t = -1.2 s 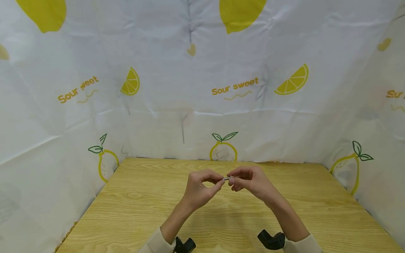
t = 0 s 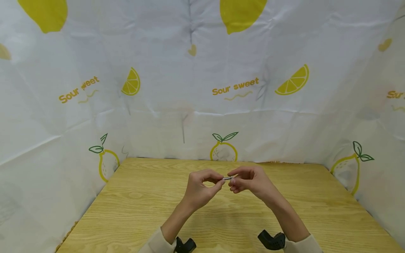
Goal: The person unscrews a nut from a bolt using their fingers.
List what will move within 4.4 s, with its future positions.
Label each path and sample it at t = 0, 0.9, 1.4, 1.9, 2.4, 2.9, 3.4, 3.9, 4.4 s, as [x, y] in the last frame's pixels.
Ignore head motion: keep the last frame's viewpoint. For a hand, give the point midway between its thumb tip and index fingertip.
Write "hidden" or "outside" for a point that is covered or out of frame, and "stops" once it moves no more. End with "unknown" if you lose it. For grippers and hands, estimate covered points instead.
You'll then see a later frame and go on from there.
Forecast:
small silver bolt: [227, 179] [227, 178] [227, 179] [226, 179] [226, 175] [214, 171] [217, 185] [217, 189] [217, 189]
left hand: [229, 182] [229, 182] [229, 182] [229, 182] [227, 179] [218, 175] [221, 186] [220, 191] [221, 191]
right hand: [234, 179] [234, 178] [234, 178] [235, 177] [239, 175] [240, 174] [241, 175] [241, 173] [239, 180]

